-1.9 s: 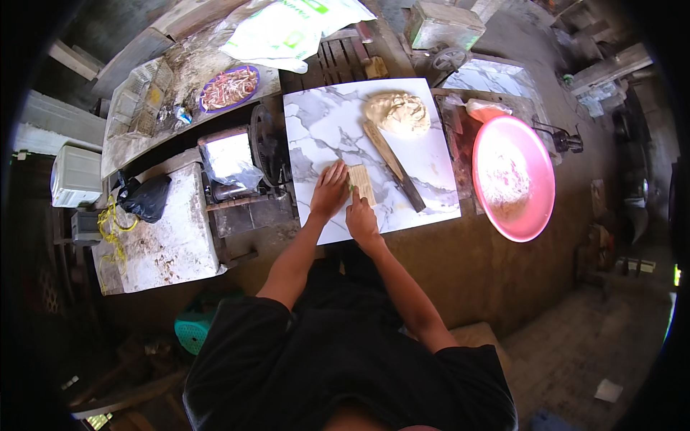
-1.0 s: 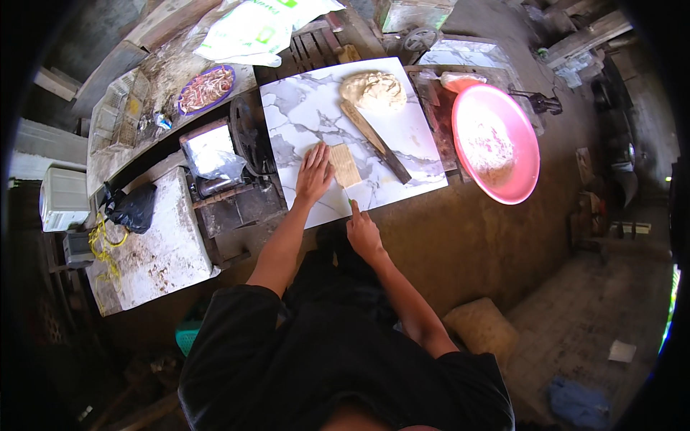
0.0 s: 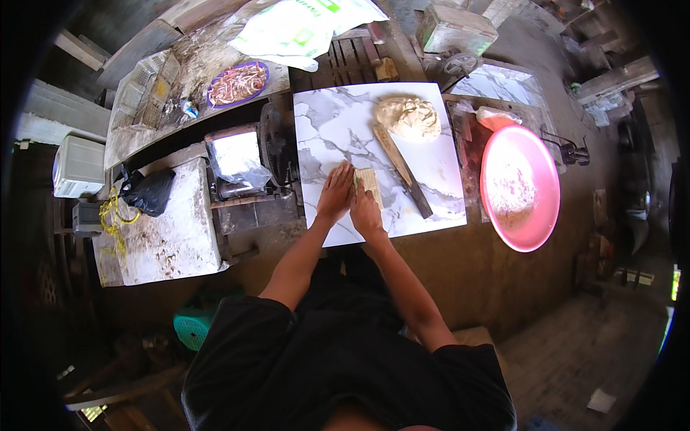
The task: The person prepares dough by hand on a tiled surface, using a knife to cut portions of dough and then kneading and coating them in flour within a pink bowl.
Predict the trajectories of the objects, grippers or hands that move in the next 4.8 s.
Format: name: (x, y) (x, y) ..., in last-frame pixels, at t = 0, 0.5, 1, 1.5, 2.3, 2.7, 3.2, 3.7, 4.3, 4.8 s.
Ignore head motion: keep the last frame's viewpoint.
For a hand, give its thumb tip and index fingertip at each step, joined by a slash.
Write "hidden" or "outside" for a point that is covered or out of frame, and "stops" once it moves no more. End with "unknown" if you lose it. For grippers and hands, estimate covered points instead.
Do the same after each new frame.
green kitchen knife: (357, 183) (365, 192) (372, 199) (379, 211) (405, 187) stops
thin dough strip: hidden hidden hidden hidden hidden hidden (344, 198) (350, 185) (366, 188) (400, 177)
left hand: (351, 191)/(350, 170) (360, 190)/(358, 171) (362, 181)/(358, 162) (362, 173)/(359, 155) (364, 183)/(356, 162) (341, 176)/(338, 163) (344, 203)/(342, 198) (347, 197)/(347, 194) (362, 189)/(364, 185) (398, 156)/(401, 153)
right hand: (353, 203)/(363, 184) (365, 212)/(373, 193) (367, 221)/(375, 203) (375, 229)/(381, 210) (394, 203)/(399, 181) (367, 178)/(364, 167) (358, 202)/(353, 193) (363, 195)/(356, 182) (363, 212)/(361, 194) (403, 204)/(401, 198)

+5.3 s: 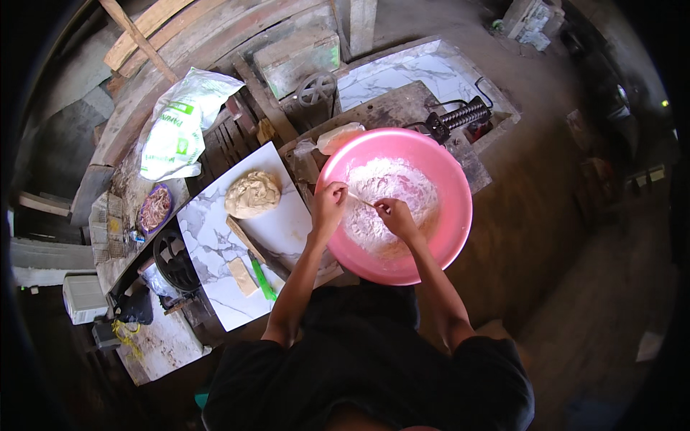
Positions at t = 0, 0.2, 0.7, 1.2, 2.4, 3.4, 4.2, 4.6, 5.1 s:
thin dough strip: (361, 200) (347, 202) (340, 192) (340, 191) (331, 197) hidden hidden hidden hidden
left hand: (347, 192)/(347, 189) (333, 200)/(331, 196) (323, 193)/(323, 189) (323, 192)/(322, 189) (325, 202)/(326, 174) (307, 246)/(300, 236) (298, 244)/(289, 235) (308, 240)/(297, 228) (304, 233)/(295, 218)
right hand: (378, 213)/(376, 209) (361, 210)/(356, 205) (357, 204)/(356, 201) (353, 200)/(355, 199) (343, 203)/(346, 200) (363, 214)/(355, 187) (322, 235)/(312, 224) (318, 230)/(309, 216) (317, 225)/(316, 214)

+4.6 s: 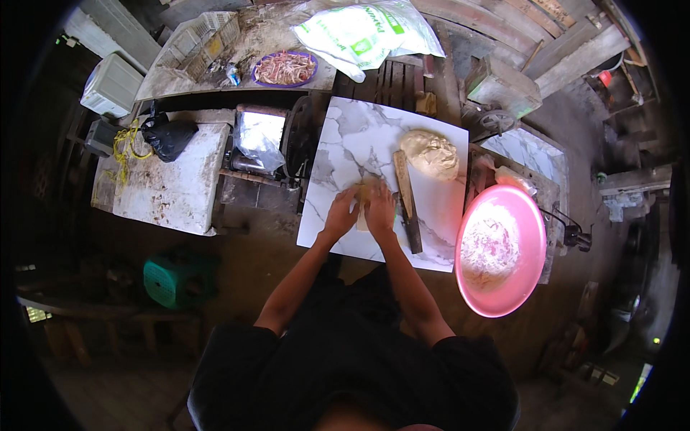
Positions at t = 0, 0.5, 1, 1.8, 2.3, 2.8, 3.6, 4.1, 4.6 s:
thin dough strip: hidden (365, 190) (366, 191) (361, 186) (363, 192) (367, 194) (428, 185) (445, 231) (407, 228)
left hand: (357, 208)/(358, 192) (357, 200)/(360, 183) (359, 197)/(359, 194) (358, 199)/(359, 190) (360, 198)/(361, 187) (359, 198)/(362, 186) (400, 145)/(401, 129) (430, 204)/(434, 196) (412, 209)/(421, 201)
right hand: (369, 207)/(371, 191) (369, 203)/(376, 193) (368, 207)/(372, 191) (366, 193)/(367, 188) (369, 199)/(371, 194) (375, 206)/(375, 198) (471, 219)/(480, 212) (460, 257)/(467, 250) (425, 219)/(425, 209)

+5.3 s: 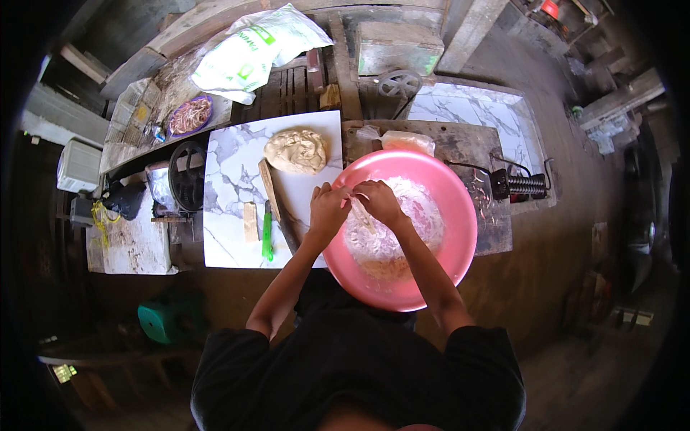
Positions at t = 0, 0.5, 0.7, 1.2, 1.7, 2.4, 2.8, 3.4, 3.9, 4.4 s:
thin dough strip: (360, 213) (368, 214) (369, 210) (368, 208) (368, 207) (371, 199) (357, 198) (355, 195) (362, 205) (370, 203)
left hand: (347, 205)/(349, 198) (365, 222)/(368, 214) (368, 230)/(369, 224) (366, 222)/(368, 221) (365, 221)/(363, 221) (356, 217)/(359, 208) (345, 198)/(347, 189) (346, 194)/(344, 187) (354, 193)/(354, 186) (350, 188)/(349, 182)
right hand: (357, 200)/(354, 197) (375, 202)/(376, 198) (379, 224)/(382, 221) (374, 224)/(376, 223) (373, 223)/(377, 217) (380, 213)/(380, 209) (354, 200)/(354, 190) (355, 187)/(355, 184) (366, 207)/(370, 202) (372, 209)/(375, 209)

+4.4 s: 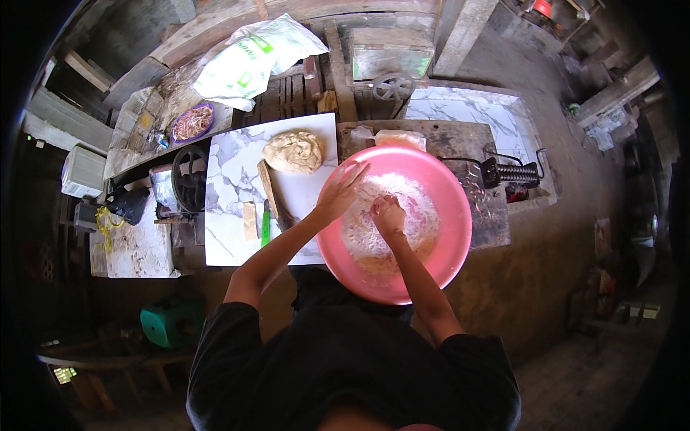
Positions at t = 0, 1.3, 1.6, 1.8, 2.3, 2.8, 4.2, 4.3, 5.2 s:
thin dough strip: hidden hidden hidden hidden hidden (337, 212) (338, 214) (339, 214) (319, 212)
left hand: (350, 194)/(349, 188) (353, 209)/(350, 205) (350, 211)/(351, 203) (340, 221)/(339, 210) (307, 226)/(305, 213) (332, 220)/(333, 210) (335, 220)/(335, 211) (336, 220)/(335, 212) (296, 209)/(292, 199)
right hand: (372, 214)/(376, 214) (376, 226)/(378, 221) (377, 223)/(379, 217) (362, 220)/(362, 212) (329, 226)/(328, 217) (344, 217)/(346, 212) (339, 218)/(338, 204) (340, 220)/(339, 205) (343, 219)/(344, 205)

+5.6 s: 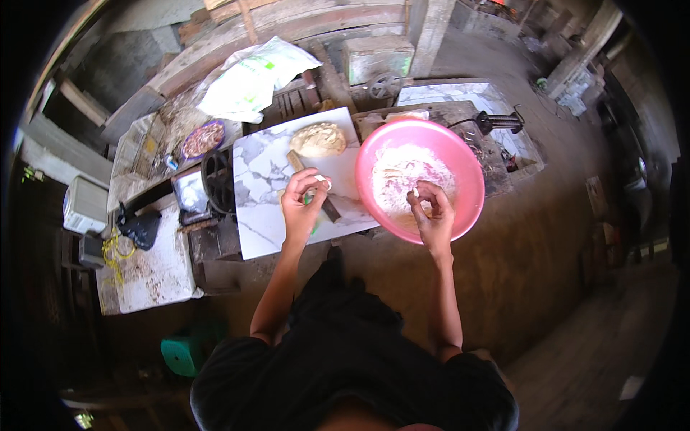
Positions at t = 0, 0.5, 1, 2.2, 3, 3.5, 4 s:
thin dough strip: (369, 207) (409, 215) (398, 228) (382, 221) (376, 222) (379, 220) (393, 222)
left hand: (326, 190)/(317, 176) (390, 202)/(394, 191) (384, 220)/(387, 213) (363, 226)/(368, 218) (359, 220)/(362, 215) (358, 215)/(359, 210) (340, 231)/(342, 227)
right hand: (410, 203)/(416, 189) (424, 227)/(430, 214) (417, 240)/(422, 227) (405, 231)/(410, 216) (400, 232)/(405, 217) (401, 232)/(403, 222) (378, 242)/(377, 234)

